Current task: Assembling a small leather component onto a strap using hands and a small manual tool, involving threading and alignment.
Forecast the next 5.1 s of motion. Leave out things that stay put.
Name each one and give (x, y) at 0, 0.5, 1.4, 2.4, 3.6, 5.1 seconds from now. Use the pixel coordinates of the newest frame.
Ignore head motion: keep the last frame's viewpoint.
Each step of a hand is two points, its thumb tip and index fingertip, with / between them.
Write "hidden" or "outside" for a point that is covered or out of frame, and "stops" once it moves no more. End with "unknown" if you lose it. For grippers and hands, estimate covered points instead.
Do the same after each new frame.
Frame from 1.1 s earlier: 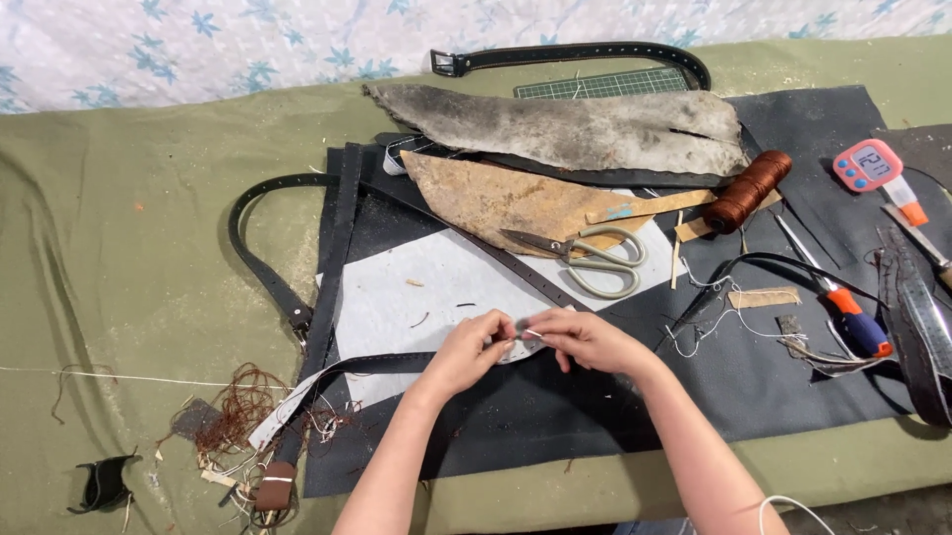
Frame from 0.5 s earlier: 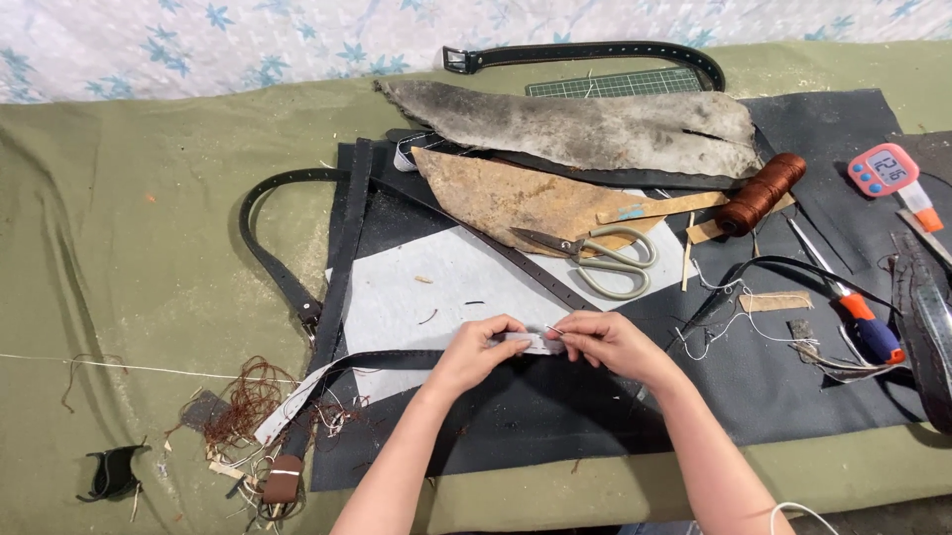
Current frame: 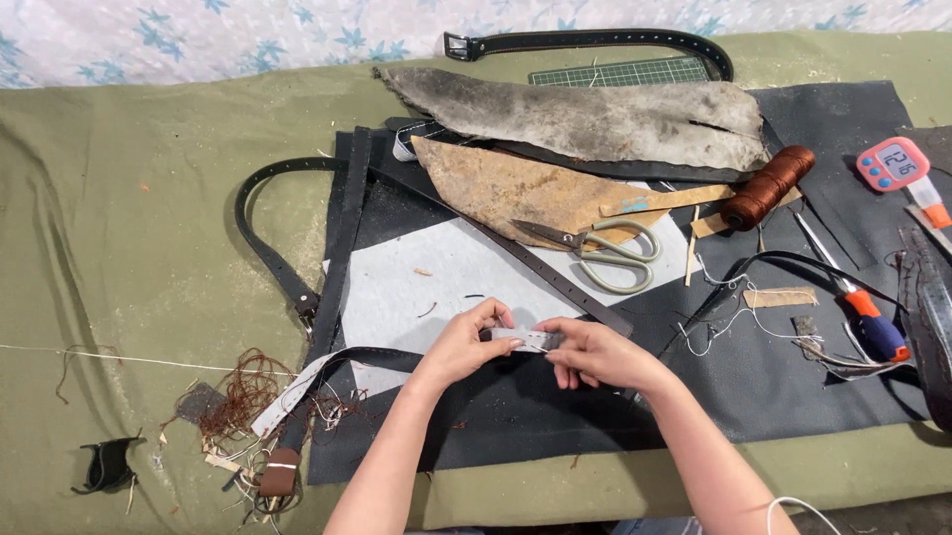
black leather strap with pale grey underside: (405, 360) (400, 362) (398, 362) (398, 363) (411, 356) (426, 366)
left hand: (514, 346)/(512, 328) (518, 349)/(524, 339) (516, 355)/(523, 347) (515, 356)/(523, 347) (522, 340)/(521, 337) (525, 315)/(537, 336)

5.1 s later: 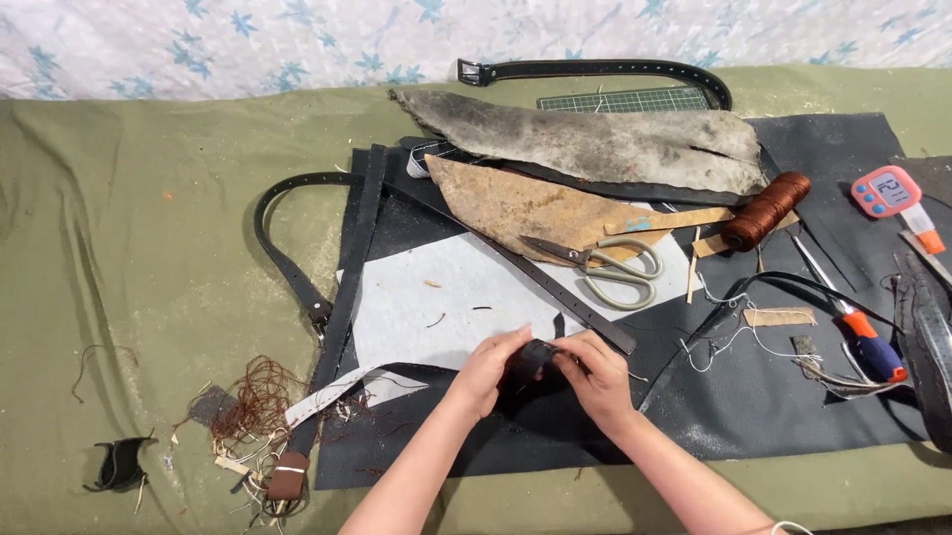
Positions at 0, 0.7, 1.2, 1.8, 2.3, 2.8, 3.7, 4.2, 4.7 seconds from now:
short white stitching thread: hidden hidden hidden (511, 375) (514, 373) (509, 380) (512, 381) (510, 381) (529, 369)
left hand: (532, 328)/(543, 348) (536, 338)/(539, 339) (532, 336)/(539, 329) (525, 332)/(531, 323) (531, 340)/(536, 327) (525, 329)/(531, 324) (518, 331)/(524, 327) (511, 323)/(513, 321) (534, 335)/(532, 329)
right hand: (554, 351)/(550, 339) (548, 350)/(559, 348) (553, 344)/(550, 347) (548, 360)/(540, 357) (558, 356)/(543, 344) (558, 357)/(546, 337) (551, 362)/(544, 337) (560, 349)/(561, 333) (547, 342)/(547, 345)

